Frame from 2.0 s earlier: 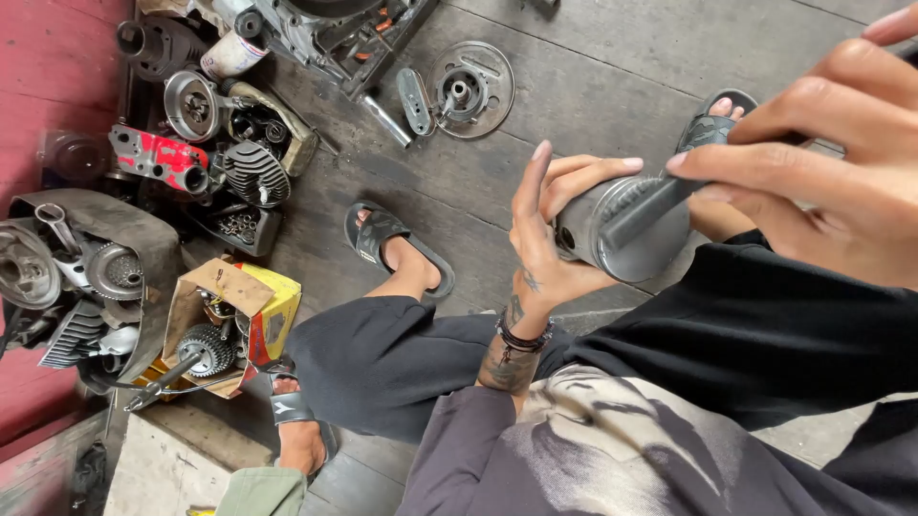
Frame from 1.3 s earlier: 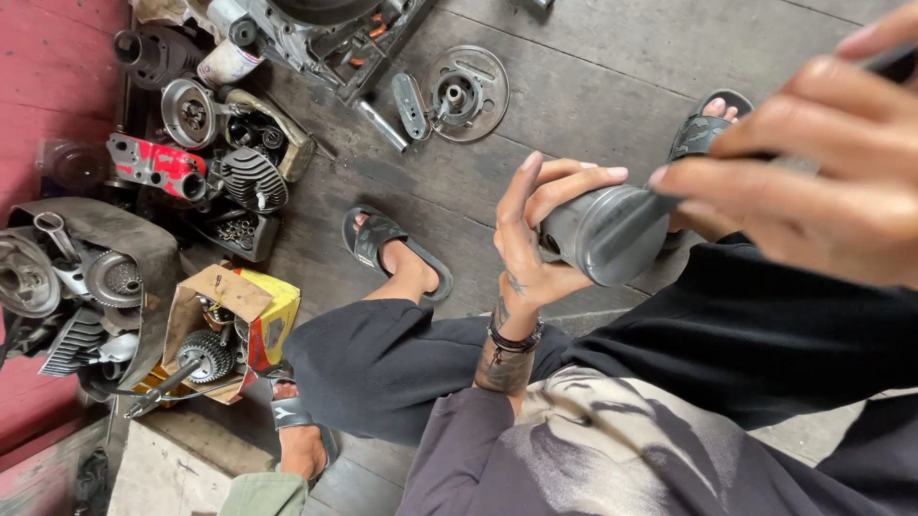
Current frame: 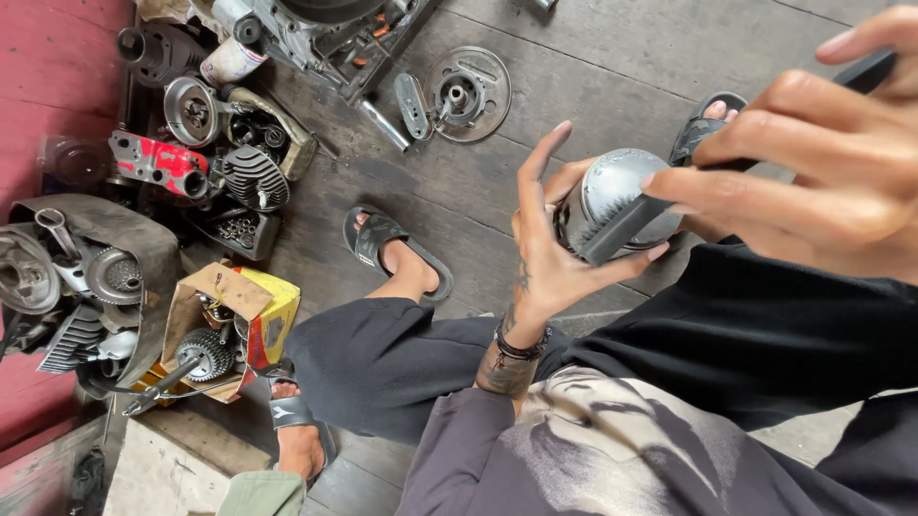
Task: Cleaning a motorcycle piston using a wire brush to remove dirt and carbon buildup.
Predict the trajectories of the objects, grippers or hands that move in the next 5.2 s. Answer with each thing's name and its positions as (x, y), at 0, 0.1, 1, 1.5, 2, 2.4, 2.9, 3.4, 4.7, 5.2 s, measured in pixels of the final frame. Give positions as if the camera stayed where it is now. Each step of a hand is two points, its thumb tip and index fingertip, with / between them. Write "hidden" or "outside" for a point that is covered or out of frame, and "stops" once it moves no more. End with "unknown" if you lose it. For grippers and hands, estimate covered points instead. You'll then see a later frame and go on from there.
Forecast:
silver metal piston: (617, 208) (611, 210) (618, 236) (619, 236) (635, 254) (630, 260) (628, 264) (597, 271) (626, 248) (645, 288)
black-handled wire brush: (724, 165) (754, 155) (758, 146) (752, 160) (752, 162) (721, 202) (735, 217) (795, 165) (742, 182) (706, 174)
left hand: (655, 243)/(558, 128) (653, 244)/(553, 130) (663, 274)/(565, 152) (657, 258)/(591, 159) (658, 267)/(642, 196) (646, 265)/(645, 200) (635, 274)/(641, 200) (627, 278)/(603, 193) (646, 279)/(645, 177) (631, 325)/(627, 251)
right hand: (707, 164)/(669, 185) (741, 172)/(689, 182) (713, 175)/(702, 168) (719, 185)/(693, 184) (711, 191)/(688, 192) (710, 207)/(657, 230) (697, 217)/(657, 254) (742, 194)/(726, 192) (713, 188)/(677, 221) (707, 184)/(664, 226)

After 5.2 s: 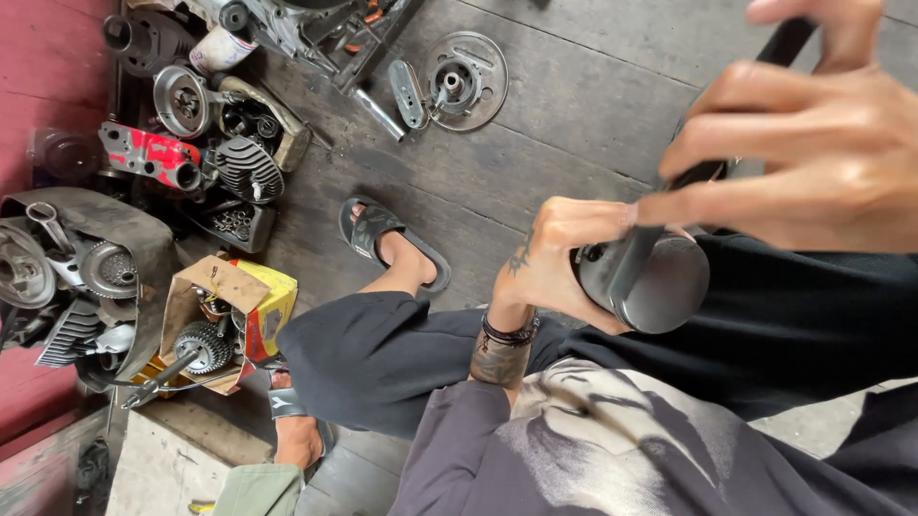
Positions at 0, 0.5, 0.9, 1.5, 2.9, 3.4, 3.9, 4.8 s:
silver metal piston: (641, 278) (627, 271) (617, 267) (546, 198) (553, 196) (552, 197) (551, 203) (564, 214)
black-handled wire brush: (703, 161) (710, 139) (716, 175) (725, 148) (849, 34) (730, 153) (730, 168) (702, 110)
left hand: (627, 316)/(622, 241) (617, 318)/(641, 231) (622, 304)/(651, 207) (600, 218)/(515, 140) (499, 206)/(585, 95) (512, 204)/(577, 143) (471, 180)/(579, 105) (483, 182)/(553, 101)
right hand: (704, 171)/(660, 215) (665, 184)/(659, 214) (653, 220)/(640, 253) (688, 158)/(652, 188) (854, 60)/(840, 43) (746, 157)/(708, 139) (708, 181)/(723, 177) (658, 162)/(701, 146)

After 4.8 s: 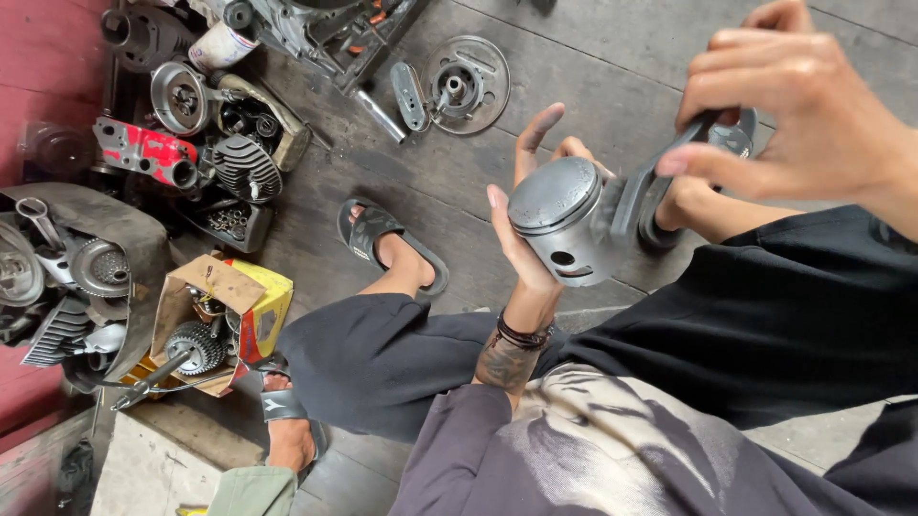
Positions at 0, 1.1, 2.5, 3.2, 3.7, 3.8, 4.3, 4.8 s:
silver metal piston: (567, 219) (558, 182) (561, 184) (550, 194) (553, 185) (555, 178) (566, 195) (563, 198)
black-handled wire brush: (706, 120) (727, 116) (723, 146) (711, 165) (734, 162) (758, 159) (786, 115) (763, 119)
left hand: (487, 187)/(558, 107) (493, 227)/(478, 130) (566, 242)/(516, 230) (492, 208)/(509, 112) (498, 172)/(527, 97) (497, 166)/(538, 91) (505, 172)/(551, 89) (527, 185)/(545, 93)
right hand: (661, 171)/(704, 156) (641, 169)/(725, 143) (634, 189)/(714, 157) (647, 187)/(713, 161) (659, 204)/(714, 183) (708, 200)/(763, 174) (742, 132)/(786, 125) (721, 136)/(764, 130)

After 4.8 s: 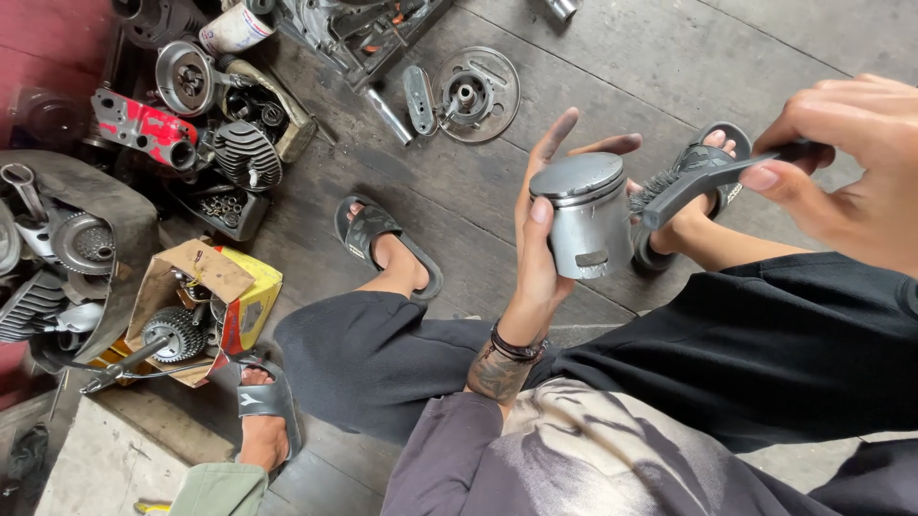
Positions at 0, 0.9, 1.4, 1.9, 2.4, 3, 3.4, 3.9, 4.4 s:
silver metal piston: (582, 215) (575, 213) (576, 215) (567, 215) (567, 218) (560, 218) (559, 218) (581, 201) (577, 197)
black-handled wire brush: (775, 158) (729, 189) (708, 208) (721, 201) (719, 228) (695, 206) (704, 175) (678, 205) (747, 153)
left hand: (551, 199)/(572, 113) (515, 233)/(495, 115) (508, 241)/(483, 130) (513, 208)/(519, 122) (467, 221)/(531, 128) (541, 214)/(563, 120) (500, 192)/(583, 147) (517, 186)/(577, 166) (516, 180)/(595, 111)
right hand: (735, 170)/(774, 168) (660, 210)/(731, 186) (639, 224)/(711, 208) (677, 211)/(736, 203) (655, 233)/(697, 223) (656, 217)/(685, 213) (631, 277)/(641, 160) (610, 258)/(600, 145) (719, 163)/(715, 154)

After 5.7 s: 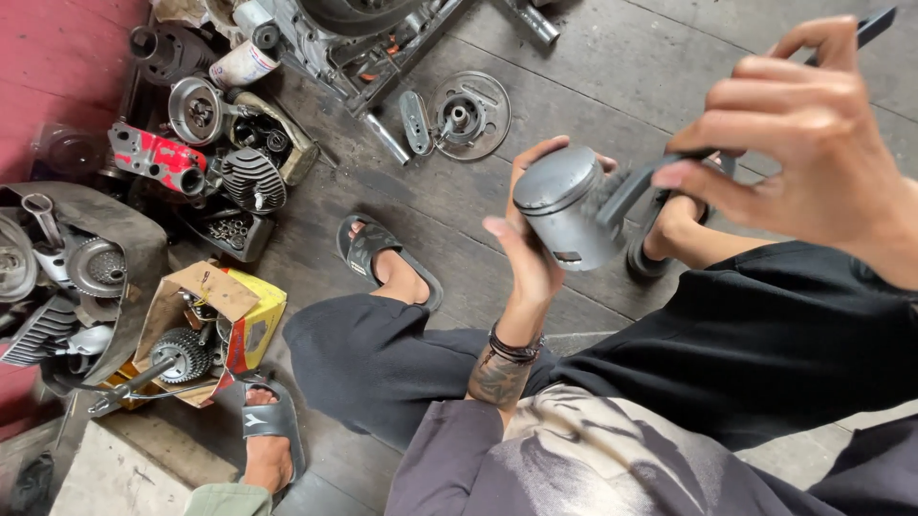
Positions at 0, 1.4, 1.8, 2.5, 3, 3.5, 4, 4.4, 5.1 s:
silver metal piston: (569, 209) (561, 208) (565, 193) (554, 193) (559, 190) stops
black-handled wire brush: (724, 140) (695, 183) (716, 166) (713, 175) (721, 149) (707, 164) (693, 178) (709, 171) (713, 154)
left hand: (490, 225)/(566, 146) (483, 194)/(542, 129) (521, 189)/(530, 130) (533, 196)/(521, 132) (515, 194)/(542, 134) (525, 225)/(505, 131) (528, 221)/(509, 132) (518, 215)/(504, 131) (513, 205)/(508, 125)
right hand: (635, 191)/(673, 183) (633, 225)/(673, 212) (647, 184)/(688, 182) (624, 199)/(679, 198) (639, 162)/(692, 166) (629, 189)/(682, 180) (626, 191)/(668, 190) (624, 200)/(674, 197) (627, 192)/(675, 189)

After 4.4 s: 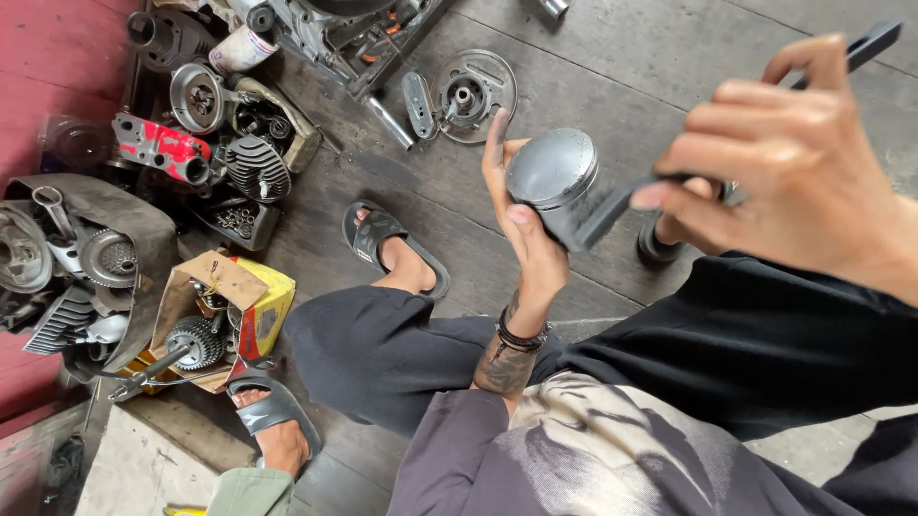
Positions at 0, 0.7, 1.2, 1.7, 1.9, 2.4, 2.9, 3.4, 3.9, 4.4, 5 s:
silver metal piston: (559, 188) (566, 184) (567, 185) (569, 185) (566, 187) (561, 208) (569, 183) (572, 215) (563, 211) (555, 203) (569, 187)
black-handled wire brush: (720, 155) (725, 136) (719, 131) (725, 138) (725, 142) (814, 57) (804, 69) (719, 141) (684, 173) (705, 176) (700, 164)
left hand: (516, 210)/(501, 118) (511, 200)/(505, 112) (508, 206)/(508, 112) (507, 204)/(513, 112) (513, 208)/(519, 112) (518, 200)/(590, 103) (519, 190)/(588, 118) (527, 196)/(569, 119) (529, 188)/(564, 123) (531, 182)/(548, 121) (525, 178)/(520, 113)
right hand: (630, 188)/(683, 184) (632, 180)/(684, 175) (637, 167)/(686, 165) (637, 176)/(695, 173) (666, 167)/(693, 162) (788, 65)/(791, 56) (768, 75)/(772, 73) (646, 163)/(695, 164) (611, 188)/(666, 185) (624, 211)/(674, 200) (627, 196)/(677, 187)

